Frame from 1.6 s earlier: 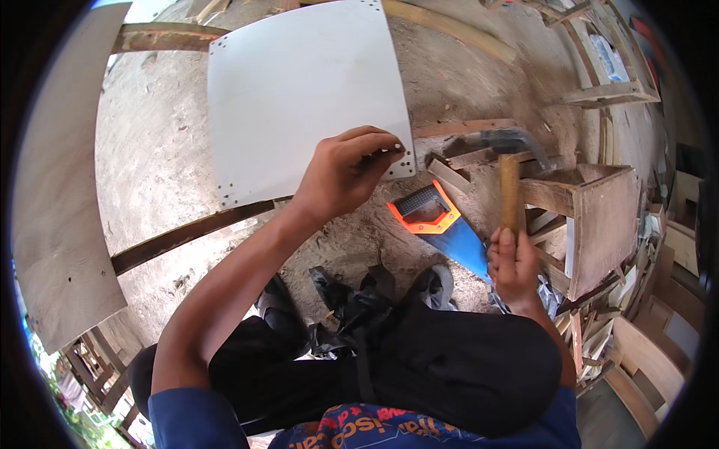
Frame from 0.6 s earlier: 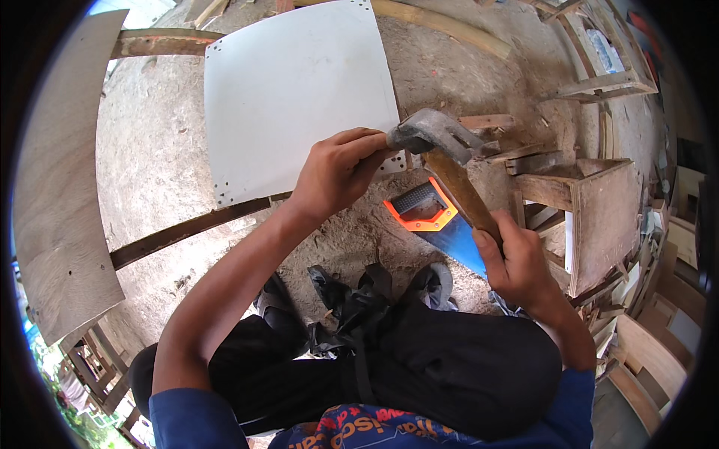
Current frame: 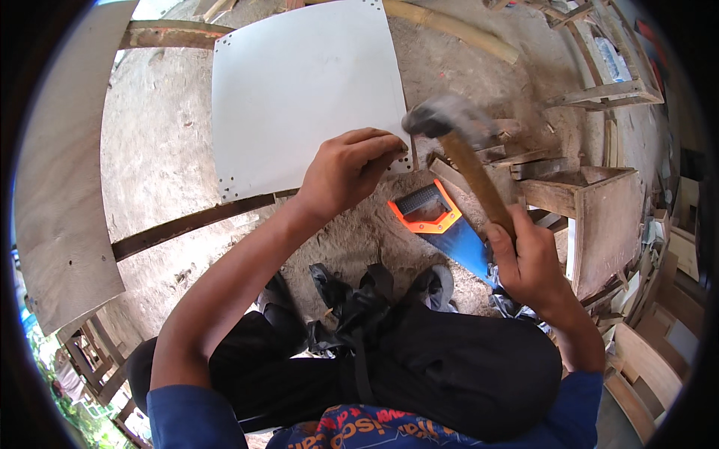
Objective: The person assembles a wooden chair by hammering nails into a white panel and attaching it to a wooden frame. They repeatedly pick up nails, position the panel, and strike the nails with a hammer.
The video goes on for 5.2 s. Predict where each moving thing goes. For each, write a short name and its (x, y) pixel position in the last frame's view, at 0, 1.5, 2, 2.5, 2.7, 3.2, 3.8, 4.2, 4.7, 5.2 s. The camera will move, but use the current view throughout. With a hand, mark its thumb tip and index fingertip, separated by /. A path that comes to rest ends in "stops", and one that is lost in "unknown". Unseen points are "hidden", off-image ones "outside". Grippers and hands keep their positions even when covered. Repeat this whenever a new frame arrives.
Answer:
claw hammer with wooden handle: (472, 173) (479, 187) (455, 178) (452, 185) (482, 201) (506, 235) (515, 204) (458, 179) (446, 189) (457, 232)
left hand: (397, 156)/(400, 146) (379, 157)/(395, 136) (348, 137)/(361, 113) (352, 141)/(365, 120) (347, 144)/(363, 121) (346, 142)/(361, 103) (351, 140)/(367, 107) (349, 141)/(364, 107) (347, 139)/(362, 106) (363, 163)/(382, 139)
right hand: (488, 230)/(495, 221) (483, 245)/(493, 226) (480, 243)/(486, 227) (475, 243)/(480, 228) (476, 247)/(484, 230) (474, 255)/(480, 246) (480, 229)/(487, 225) (472, 233)/(477, 224) (461, 233)/(470, 230) (451, 270)/(457, 270)

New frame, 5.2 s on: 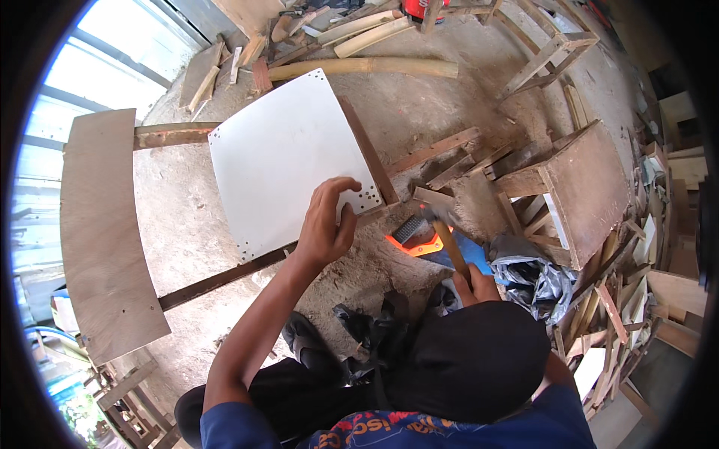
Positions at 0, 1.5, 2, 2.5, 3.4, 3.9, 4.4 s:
claw hammer with wooden handle: (448, 244) (420, 285) (420, 285) (420, 285) (407, 280) (283, 249) (262, 240)
left hand: (347, 208)/(355, 185) (323, 224)/(363, 175) (325, 237)/(346, 191) (91, 228)/(59, 226) (87, 272)/(74, 259) (93, 266)/(67, 257) (90, 273)/(66, 264)
right hand: (451, 278)/(459, 277) (358, 222)/(368, 190) (377, 221)/(377, 183) (366, 163)/(368, 153) (427, 293)/(426, 277) (336, 256)/(329, 241) (304, 248)/(300, 227)

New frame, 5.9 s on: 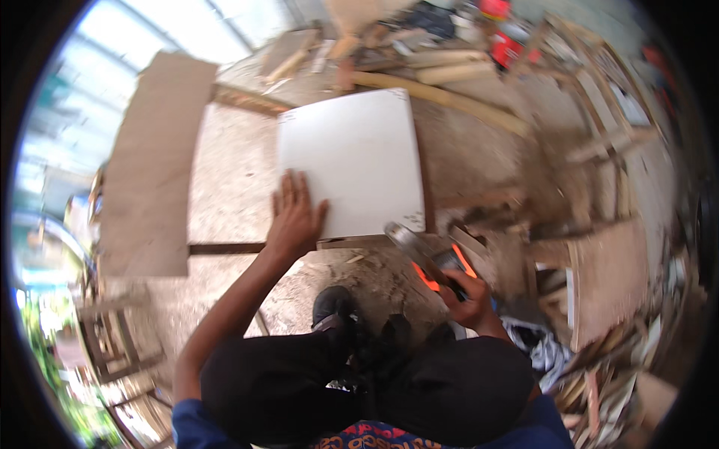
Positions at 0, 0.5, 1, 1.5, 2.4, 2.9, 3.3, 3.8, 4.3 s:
claw hammer with wooden handle: (433, 269) (490, 283) (488, 293) stops
small metal nail: hidden hidden hidden hidden hidden hidden (460, 214) (423, 209) (429, 234)
left hand: (325, 202)/(299, 172) (406, 241)/(419, 200) (412, 247)/(427, 222) (413, 248)/(427, 228) (405, 248)/(419, 225) (349, 246)/(372, 223) (376, 224)/(385, 213) (415, 218)/(420, 207) (404, 233)/(412, 223)
right hand: (438, 294)/(441, 275) (473, 307)/(489, 301) (517, 339)/(520, 326) (513, 333)/(516, 323) (468, 214)/(464, 210) (470, 216)/(467, 209) (472, 204)/(466, 202) (436, 210)/(426, 207) (441, 238)/(438, 233)

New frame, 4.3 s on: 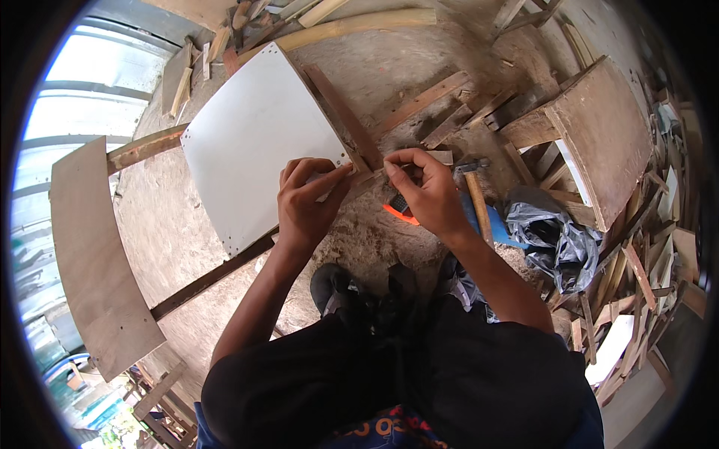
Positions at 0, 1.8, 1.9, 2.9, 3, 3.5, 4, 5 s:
claw hammer with wooden handle: (479, 204) (216, 205) (211, 205) (207, 234) stops
small metal nail: (376, 169) (233, 223) (230, 222) (226, 249) (229, 252) (225, 244) stops
left hand: (347, 182)/(349, 167) (241, 224)/(213, 212) (240, 225)/(210, 214) (245, 256)/(230, 243) (246, 259)/(231, 242) (231, 243)/(234, 230) (237, 240)/(235, 231) (238, 237)/(235, 226)
right hand: (390, 167)/(387, 164) (237, 225)/(245, 208) (233, 226)/(240, 208) (226, 243)/(225, 227) (228, 245)/(228, 231) (225, 241)/(226, 225) stops

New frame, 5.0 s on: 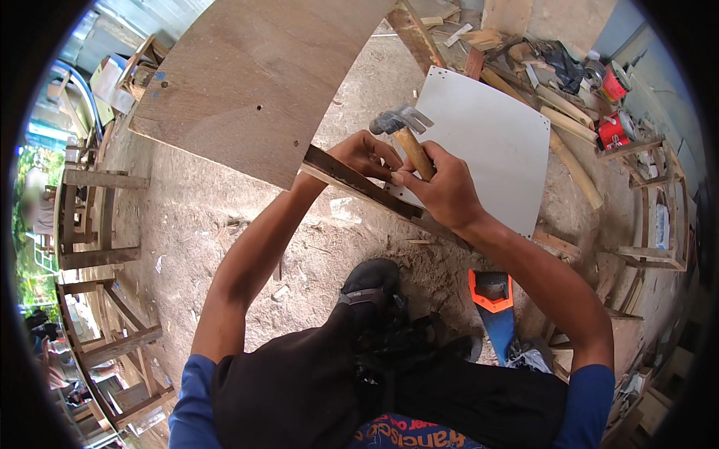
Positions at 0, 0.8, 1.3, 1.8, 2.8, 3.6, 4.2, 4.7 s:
claw hammer with wooden handle: (419, 159) (440, 174) (442, 185) (443, 186) (447, 192) (441, 193) (436, 192) (435, 190)
right hand: (400, 173)/(414, 167) (429, 178)/(437, 183) (437, 192)/(444, 198) (441, 198)/(441, 197) (448, 203)/(450, 193) (441, 206)/(443, 196) (437, 207)/(440, 190) (435, 204)/(440, 192)

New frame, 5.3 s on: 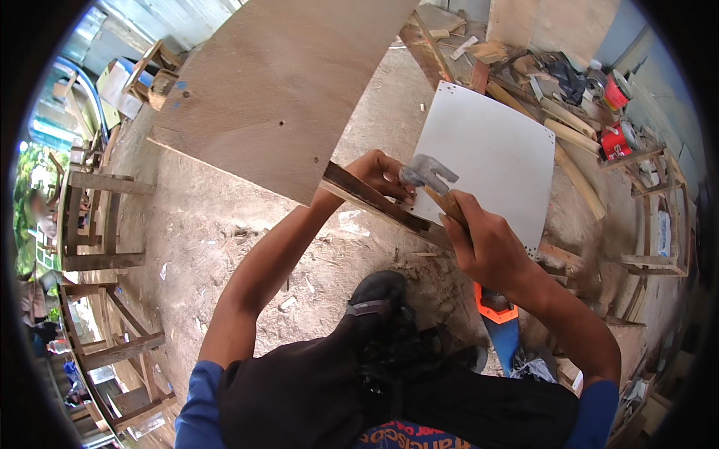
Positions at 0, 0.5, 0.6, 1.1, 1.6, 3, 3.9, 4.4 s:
claw hammer with wooden handle: (448, 207) (460, 202) (461, 196) (450, 204) (446, 214) (451, 215) (450, 202) (457, 212)
left hand: (407, 205)/(413, 192) (406, 189)/(412, 192) (388, 163)/(406, 184) (310, 178)/(363, 196) (308, 179)/(361, 194) (405, 216)/(403, 189) (402, 207)/(395, 186) (401, 212)/(392, 184)
right hand: (447, 221)/(451, 206) (456, 220)/(456, 200) (457, 218)/(457, 193) (454, 224)/(456, 211) (452, 231)/(454, 214) (459, 241)/(455, 231) (467, 240)/(464, 224) (475, 247)/(475, 242)

